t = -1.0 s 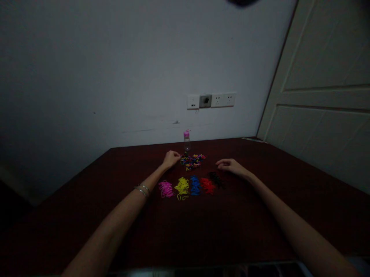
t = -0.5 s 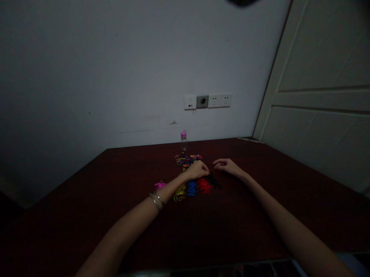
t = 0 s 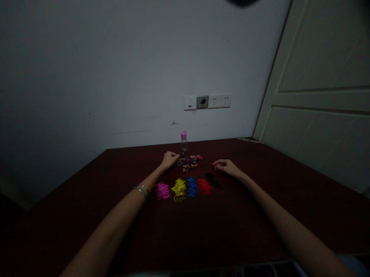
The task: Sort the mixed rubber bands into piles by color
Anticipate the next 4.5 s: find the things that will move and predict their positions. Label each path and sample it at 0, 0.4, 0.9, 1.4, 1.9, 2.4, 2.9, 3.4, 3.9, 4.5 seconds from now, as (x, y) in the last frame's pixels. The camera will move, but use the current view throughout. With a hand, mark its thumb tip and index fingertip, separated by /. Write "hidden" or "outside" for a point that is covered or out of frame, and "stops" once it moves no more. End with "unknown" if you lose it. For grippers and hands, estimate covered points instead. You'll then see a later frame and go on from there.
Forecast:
red rubber band: hidden hidden hidden hidden (203, 157) (204, 157) (204, 155) (203, 179) hidden hidden
left hand: (180, 155)/(179, 160) (158, 152)/(160, 159) (159, 154)/(161, 158) (159, 155)/(161, 159) (160, 156)/(162, 159) (160, 156)/(162, 159) (161, 156)/(162, 159) (161, 156)/(163, 160) (162, 156)/(163, 160) (166, 159)/(168, 160)
right hand: (215, 168)/(213, 166) (215, 167)/(212, 166) (213, 164)/(210, 163) (208, 158)/(203, 156) (205, 158)/(203, 158) (207, 157)/(205, 157) (207, 154)/(205, 155) (205, 177)/(203, 179) (211, 169)/(209, 169) (218, 167)/(216, 165)

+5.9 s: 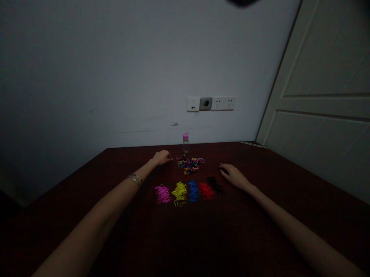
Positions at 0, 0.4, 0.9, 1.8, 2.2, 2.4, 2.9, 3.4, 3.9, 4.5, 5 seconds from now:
pink rubber band: (172, 159) (174, 160) (179, 161) (191, 165) (187, 168) (175, 172) (164, 183) hidden hidden hidden hidden
left hand: (169, 161)/(169, 161) (172, 160)/(173, 160) (175, 162)/(177, 162) (189, 166)/(191, 167) (183, 169)/(185, 170) (173, 172)/(174, 174) (162, 183)/(162, 181) (166, 156)/(162, 161) (154, 155)/(156, 161) (154, 156)/(156, 161) (157, 157)/(158, 162)

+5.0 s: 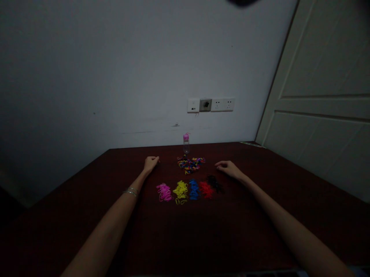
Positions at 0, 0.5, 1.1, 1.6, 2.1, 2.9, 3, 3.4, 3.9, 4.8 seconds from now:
yellow rubber band: hidden hidden hidden (187, 167) (185, 160) (179, 183) hidden hidden hidden hidden
left hand: (159, 157)/(159, 163) (162, 160)/(162, 163) (183, 174)/(187, 171) (184, 171)/(185, 172) (182, 159)/(184, 160) (177, 181)/(178, 181) (175, 175)/(176, 174) (157, 158)/(157, 158) (153, 158)/(154, 157) (153, 160)/(155, 158)
right hand: (218, 168)/(215, 167) (218, 168)/(214, 168) (217, 168)/(214, 168) (218, 169)/(214, 168) (218, 169)/(214, 168) (218, 169)/(214, 168) (218, 169)/(214, 169) (218, 168)/(214, 168) (217, 168)/(214, 168) (205, 169)/(202, 168)

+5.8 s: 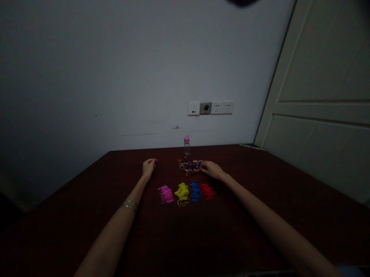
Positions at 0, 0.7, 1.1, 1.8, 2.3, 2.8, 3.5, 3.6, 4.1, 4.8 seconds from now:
pink rubber band: hidden (202, 164) (204, 164) (201, 162) (200, 162) (178, 176) hidden hidden hidden hidden
left hand: (155, 161)/(157, 160) (155, 161)/(156, 160) (155, 161)/(157, 160) (155, 162)/(157, 161) (156, 161)/(157, 160) (155, 161)/(158, 161) (156, 161)/(158, 161) (156, 161)/(158, 161) (159, 163)/(161, 163) (172, 162)/(173, 160)
right hand: (201, 170)/(201, 170) (203, 168)/(202, 168) (205, 164)/(205, 164) (203, 164)/(202, 165) (202, 162)/(202, 164) (180, 177)/(181, 178) (189, 171)/(187, 171) (199, 166)/(196, 165) (218, 168)/(218, 163) (219, 169)/(218, 165)

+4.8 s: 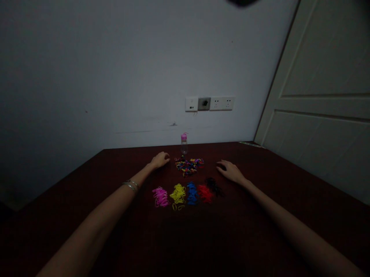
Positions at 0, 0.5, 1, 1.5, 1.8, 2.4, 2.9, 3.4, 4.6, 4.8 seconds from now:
yellow rubber band: hidden hidden (175, 160) (169, 164) (166, 181) (167, 184) stops
red rubber band: hidden hidden hidden hidden hidden hidden hidden hidden (201, 172) (203, 181)
left hand: (169, 160)/(170, 159) (174, 161)/(177, 160) (173, 159)/(172, 160) (167, 164)/(167, 165) (163, 180)/(166, 182) (162, 177)/(166, 178) (159, 157)/(160, 158) (153, 156)/(155, 157) (158, 159)/(159, 160) (158, 159)/(159, 160)
right hand: (218, 168)/(217, 164) (218, 168)/(217, 164) (218, 168)/(217, 164) (218, 167)/(217, 164) (218, 167)/(217, 164) (218, 167)/(217, 164) (217, 167)/(216, 164) (214, 166)/(210, 164) (203, 173)/(196, 167) (205, 179)/(196, 173)

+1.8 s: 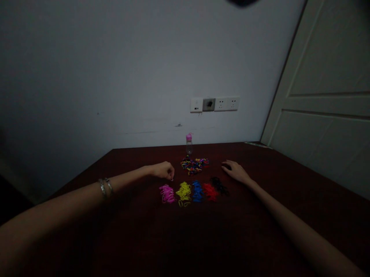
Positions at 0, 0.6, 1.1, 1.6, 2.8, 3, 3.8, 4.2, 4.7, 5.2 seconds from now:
red rubber band: hidden hidden hidden hidden (206, 171) (208, 180) hidden hidden hidden hidden
left hand: (169, 179)/(172, 180) (167, 176)/(171, 177) (164, 156)/(165, 157) (159, 156)/(161, 156) (164, 159)/(165, 159) (164, 159)/(165, 159) (167, 158)/(168, 159) (185, 170)/(187, 166) (188, 174)/(190, 174) (190, 170)/(192, 171)
right hand: (223, 167)/(222, 164) (223, 167)/(222, 164) (222, 167)/(221, 164) (219, 165)/(215, 164) (208, 173)/(201, 166) (210, 179)/(201, 173) (217, 170)/(215, 165) stops

